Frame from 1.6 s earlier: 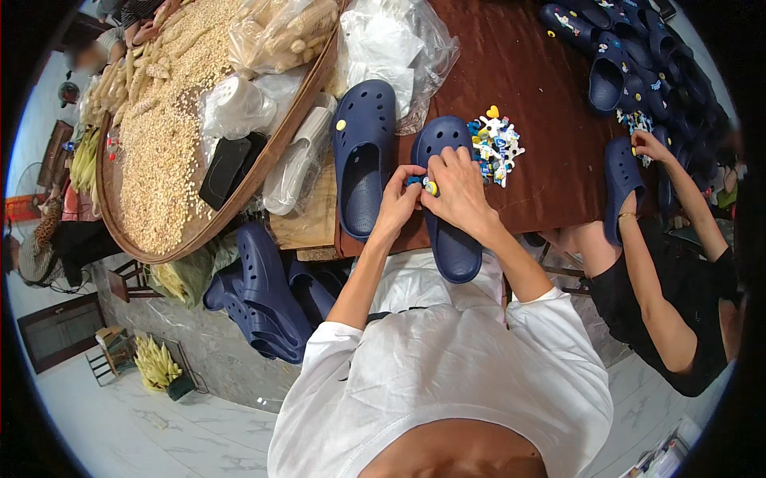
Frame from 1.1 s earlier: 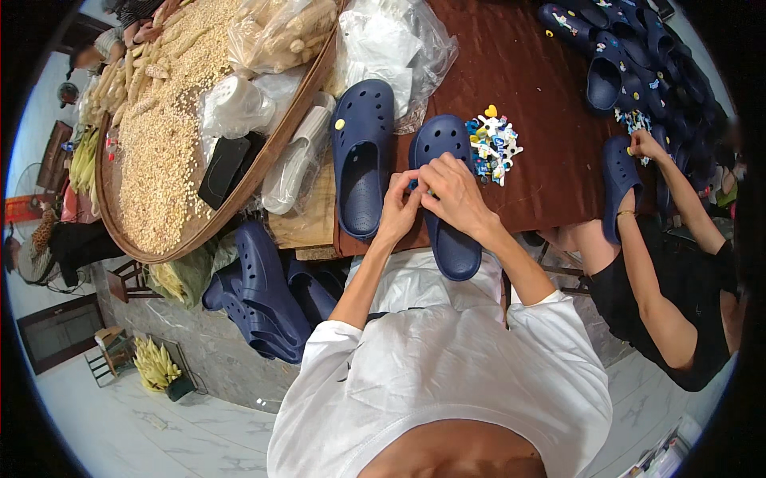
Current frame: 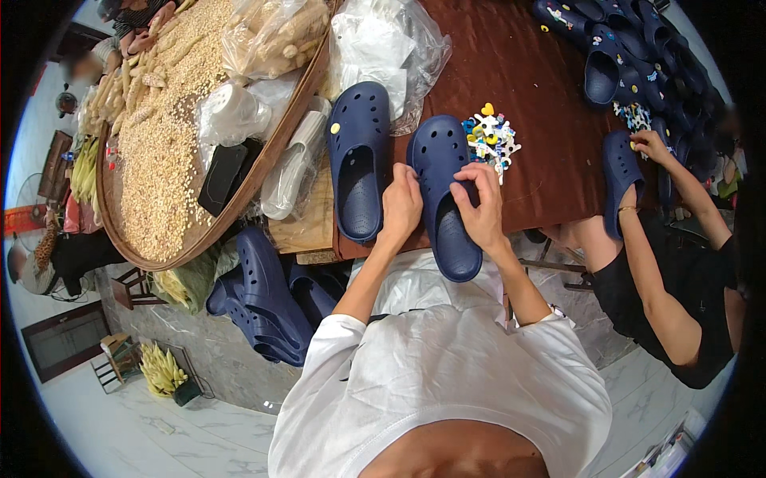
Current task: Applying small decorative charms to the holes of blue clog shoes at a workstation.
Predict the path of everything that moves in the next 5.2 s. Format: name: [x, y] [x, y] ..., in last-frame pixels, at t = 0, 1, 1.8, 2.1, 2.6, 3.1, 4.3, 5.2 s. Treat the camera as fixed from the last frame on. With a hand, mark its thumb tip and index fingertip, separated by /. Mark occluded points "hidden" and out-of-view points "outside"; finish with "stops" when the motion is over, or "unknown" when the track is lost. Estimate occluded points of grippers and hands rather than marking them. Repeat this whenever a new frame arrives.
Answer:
navy clog with one yellow charm: [359, 158] [359, 158] [351, 155] [338, 170] [278, 227] [257, 222] [275, 208] [275, 208]
plain navy clog: [444, 195] [442, 200] [449, 195] [436, 185] [394, 184] [378, 158] [357, 148] [357, 148]
left hand: [413, 174]/[411, 173] [445, 178]/[446, 159] [378, 175]/[371, 157] [361, 201]/[354, 190] [315, 254]/[304, 247] [287, 246]/[276, 241] [416, 209]/[425, 196] [410, 206]/[419, 193]
right hand: [453, 184]/[461, 177] [519, 126]/[513, 114] [474, 199]/[482, 173] [466, 194]/[472, 164] [427, 186]/[426, 156] [400, 163]/[409, 136] [441, 30]/[441, 23] outside

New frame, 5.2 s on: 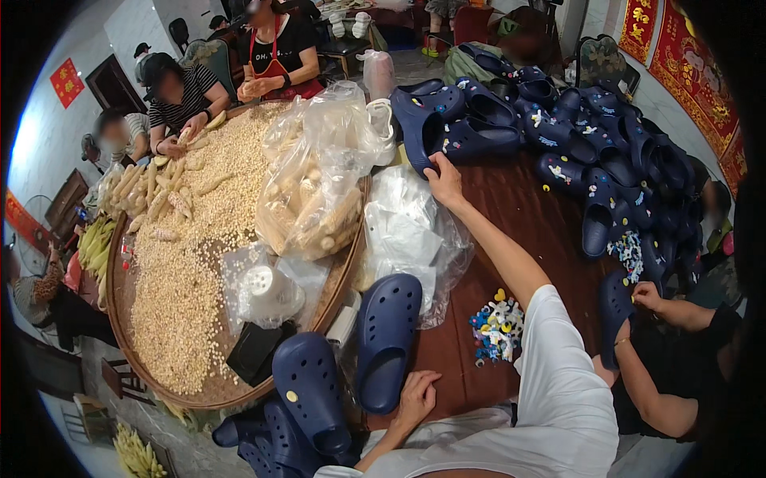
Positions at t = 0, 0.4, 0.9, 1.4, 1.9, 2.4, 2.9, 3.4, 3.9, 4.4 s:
navy clog with colorful charms: [419, 129] [483, 250] [461, 370] [450, 365] [449, 349] [450, 350] [448, 364] [446, 401] stops
navy clog with white charms: [481, 139] [481, 139] [481, 139] [481, 139] [474, 140] [484, 165] [494, 257] [478, 274] [476, 287] [476, 287]
left hand: [430, 385]/[439, 375] [428, 377]/[433, 368] [433, 380]/[428, 359] [424, 378]/[418, 354] [424, 390]/[414, 365] [423, 393]/[415, 367] [422, 382]/[416, 358] [419, 406]/[414, 381] [429, 380]/[419, 361] [437, 374]/[415, 368]
right hand: [427, 168]/[433, 162] [481, 314]/[487, 305] [449, 428]/[450, 420] [489, 275]/[489, 268] [484, 164]/[491, 143] [479, 180]/[482, 171] [489, 257]/[501, 254] [457, 270]/[465, 260] [455, 362]/[469, 359] [462, 364]/[471, 361]

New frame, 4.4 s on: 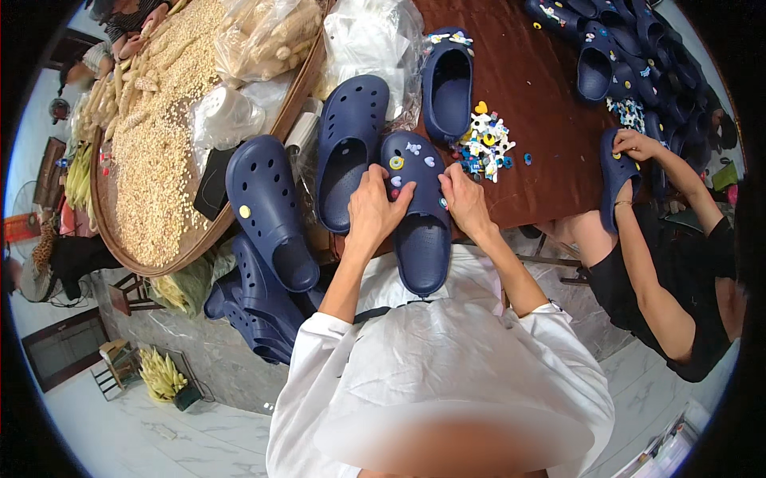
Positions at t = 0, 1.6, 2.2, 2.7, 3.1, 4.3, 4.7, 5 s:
left hand: [408, 184]/[384, 178] [398, 185]/[382, 189] [394, 186]/[388, 185] [390, 184]/[390, 191] [424, 165]/[417, 163] [414, 157]/[396, 160] [411, 160]/[395, 161] [459, 163]/[446, 151]
right hand: [439, 179]/[449, 178] [460, 189]/[456, 197] [458, 187]/[459, 174] [443, 177]/[445, 174] [429, 192]/[432, 170] [434, 156]/[450, 155] [457, 155]/[468, 156] [478, 145]/[483, 146]

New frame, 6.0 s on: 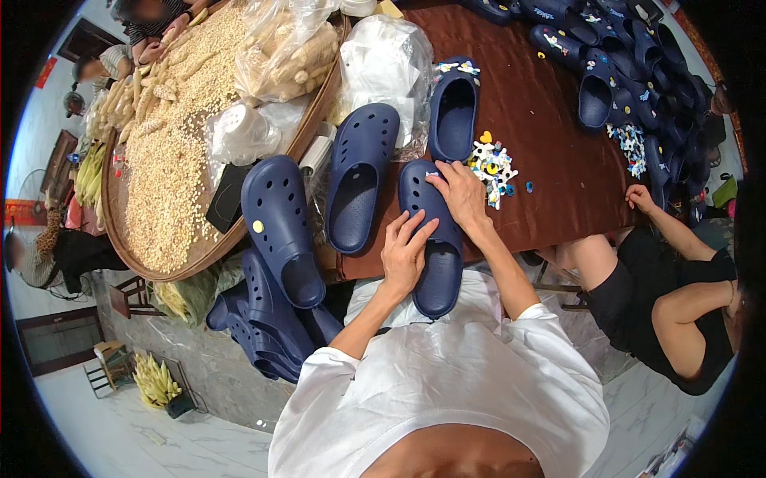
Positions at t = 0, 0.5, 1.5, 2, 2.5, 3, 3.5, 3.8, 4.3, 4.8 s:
navy clog with colorful charms: [432, 235] [433, 240] [352, 154] [346, 148] [338, 151] stops
navy clog with white charms: [454, 110] [454, 110] [454, 110] [456, 110] [426, 195] [425, 199] [418, 228] [418, 232] [420, 226] [429, 228]
left hand: [422, 240]/[436, 221] [420, 246]/[436, 228] [312, 152]/[327, 124] [312, 144]/[317, 122] [408, 223]/[415, 206] [405, 224]/[412, 201] [395, 260]/[402, 238] [401, 264]/[410, 242] [404, 240]/[411, 231] [419, 199]/[413, 174]
right hand: [430, 178]/[440, 163] [428, 179]/[437, 165] [459, 172]/[465, 154] [451, 166]/[449, 151] [424, 278]/[417, 265] [431, 275]/[429, 265] [450, 189]/[445, 172] [457, 165]/[457, 155] [433, 183]/[454, 174] [442, 184]/[451, 174]

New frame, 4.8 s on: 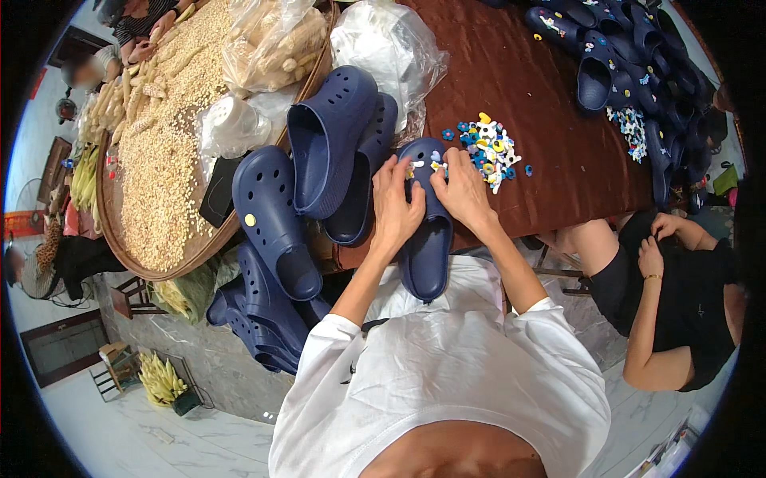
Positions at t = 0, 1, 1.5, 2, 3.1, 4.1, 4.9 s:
left hand: [415, 185]/[408, 160] [417, 184]/[410, 170] [422, 182]/[414, 174] [429, 186]/[411, 187] [414, 194]/[407, 182] [413, 205]/[396, 204] [415, 207]/[396, 206]
right hand: [438, 170]/[447, 159] [455, 167]/[460, 161] [426, 164]/[447, 147] [448, 159]/[450, 161] [490, 134]/[495, 134] [458, 190]/[462, 192] [487, 151]/[481, 157]

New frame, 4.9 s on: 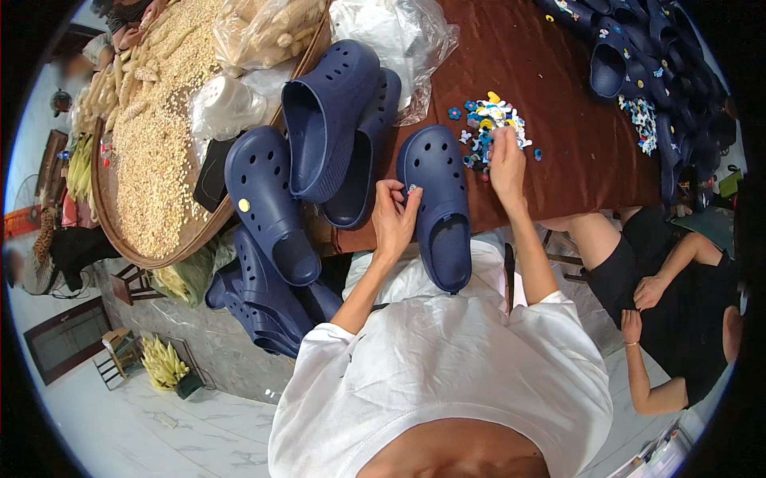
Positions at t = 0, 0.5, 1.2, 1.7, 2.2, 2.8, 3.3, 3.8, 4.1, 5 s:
navy clog with white charms: [438, 206] [441, 207] [445, 208] [443, 207] [441, 187] [397, 48] [351, 23] stops
left hand: [418, 189]/[398, 187] [426, 185]/[405, 196] [423, 170]/[421, 181] [449, 225]/[427, 190] [417, 201]/[406, 166] [387, 154]/[372, 123] [431, 162]/[433, 144] [419, 178]/[421, 163] [418, 190]/[423, 176] [410, 181]/[418, 166]
right hand: [494, 133]/[488, 138] [452, 170]/[452, 172] [436, 183]/[433, 167] [501, 119]/[506, 106] [471, 197]/[477, 177] [417, 79]/[413, 66] [398, 26]/[396, 40] outside outside outside

